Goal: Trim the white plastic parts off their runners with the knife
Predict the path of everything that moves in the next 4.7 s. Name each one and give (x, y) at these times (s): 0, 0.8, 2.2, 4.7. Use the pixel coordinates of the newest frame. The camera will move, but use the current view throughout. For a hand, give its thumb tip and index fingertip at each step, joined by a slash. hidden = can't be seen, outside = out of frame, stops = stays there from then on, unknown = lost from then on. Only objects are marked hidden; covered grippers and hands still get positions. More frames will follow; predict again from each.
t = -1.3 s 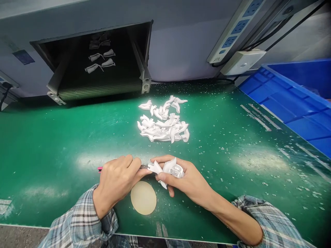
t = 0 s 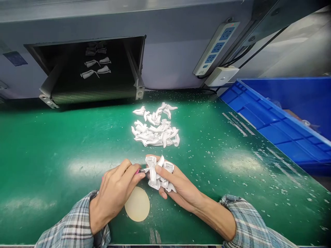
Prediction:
pink utility knife: (139, 171) (124, 171) (121, 176) (94, 166)
bunch of white plastic parts: (160, 174) (158, 177) (157, 180) hidden
left hand: (140, 173)/(140, 169) (138, 167)/(138, 167) (150, 184)/(134, 180) (101, 162)/(109, 156)
right hand: (154, 165)/(145, 156) (152, 171)/(145, 165) (152, 174)/(140, 164) (133, 91)/(126, 82)

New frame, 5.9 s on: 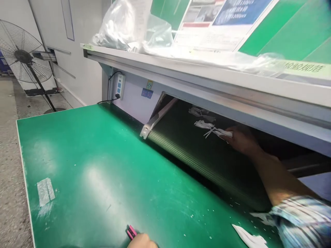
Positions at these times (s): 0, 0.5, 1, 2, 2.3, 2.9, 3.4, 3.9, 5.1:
pink utility knife: hidden (152, 238) (148, 212) outside outside outside outside outside outside
white plastic runner with parts: (213, 130) (218, 159) (176, 201) hidden outside hidden outside outside outside
white plastic runner with parts: (212, 127) (216, 162) (160, 198) stops
right hand: (221, 133)/(225, 133) (229, 167)/(230, 165) (185, 212)/(188, 209) unknown

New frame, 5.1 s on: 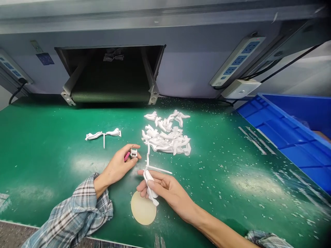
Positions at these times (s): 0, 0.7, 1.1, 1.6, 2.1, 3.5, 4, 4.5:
pink utility knife: (127, 156) (123, 163) (116, 180) outside outside (69, 157) (119, 159) (121, 164)
white plastic runner with parts: (148, 169) (151, 167) (151, 165) hidden hidden (66, 165) stops
white plastic runner with parts: (104, 134) (104, 134) (104, 134) (104, 134) (104, 134) (116, 138) (141, 163) (140, 169)
white plastic part: (134, 153) (136, 158) (131, 162) outside hidden hidden hidden hidden
left hand: (139, 158)/(141, 148) (141, 157)/(144, 152) (129, 146)/(141, 154) outside (63, 232)/(69, 208) (77, 149)/(80, 143) (138, 149)/(138, 143) (137, 148)/(136, 144)
right hand: (147, 180)/(136, 171) (149, 174)/(140, 170) (149, 173)/(141, 166) unknown

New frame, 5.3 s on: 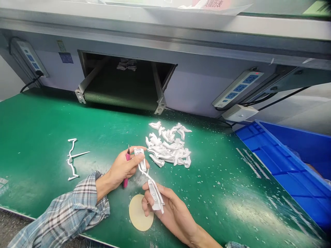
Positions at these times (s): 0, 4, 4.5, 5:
pink utility knife: (127, 165) hidden hidden (117, 176)

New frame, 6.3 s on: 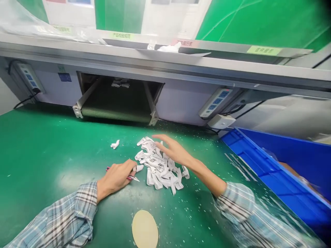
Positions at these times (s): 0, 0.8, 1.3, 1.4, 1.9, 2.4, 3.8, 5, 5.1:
pink utility knife: (123, 174) (154, 194) (151, 205) (152, 206) (155, 206) (156, 208) (134, 191) (153, 194) (146, 192)
white plastic part: hidden (168, 199) (167, 204) (167, 204) (167, 205) (167, 206) (165, 201) (167, 192) (166, 193)
left hand: (131, 171)/(135, 169) (158, 196)/(152, 204) (164, 210)/(151, 211) (164, 210)/(150, 212) (163, 210)/(150, 213) (164, 211)/(153, 215) (158, 197)/(141, 199) (154, 196)/(154, 195) (152, 193)/(152, 190)
right hand: (155, 145)/(150, 139) (168, 197)/(166, 192) (167, 201)/(164, 195) (167, 201)/(165, 195) (167, 201)/(165, 196) (165, 203)/(163, 196) (164, 199)/(157, 195) (170, 186)/(165, 194) (169, 186)/(163, 193)

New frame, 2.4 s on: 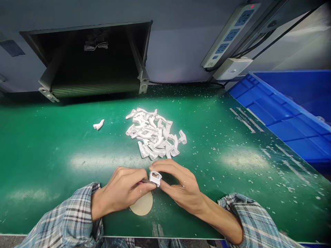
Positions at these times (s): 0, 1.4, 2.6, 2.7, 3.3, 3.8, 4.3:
pink utility knife: (145, 181) (121, 170) (143, 168) (135, 167) (128, 165) (137, 161) (124, 169)
white plastic part: (155, 178) (154, 173) (155, 165) (155, 166) (147, 169) (151, 167) (151, 170)
left hand: (152, 183)/(143, 188) (146, 171)/(131, 175) (143, 170)/(145, 168) (141, 168)/(142, 164) (141, 164)/(144, 162) (137, 164)/(135, 168) (150, 180)/(137, 170)
right hand: (155, 175)/(150, 170) (152, 172)/(147, 167) (158, 158)/(153, 167) (157, 158)/(152, 167) (155, 166)/(145, 163) (155, 164)/(146, 160) (156, 167)/(146, 163)

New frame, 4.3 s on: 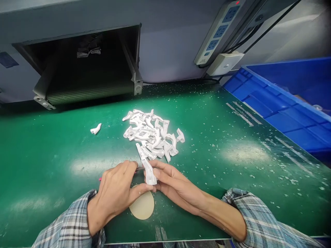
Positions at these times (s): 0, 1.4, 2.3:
pink utility knife: (123, 173) (95, 138) (137, 181)
white plastic part: (149, 172) (175, 177) (174, 182)
white plastic part: (96, 129) (99, 133) (152, 184)
left hand: (150, 183)/(136, 174) (102, 137)/(103, 132) (151, 186)/(141, 187)
right hand: (154, 170)/(144, 165) (155, 168)/(147, 171) (155, 176)/(149, 172)

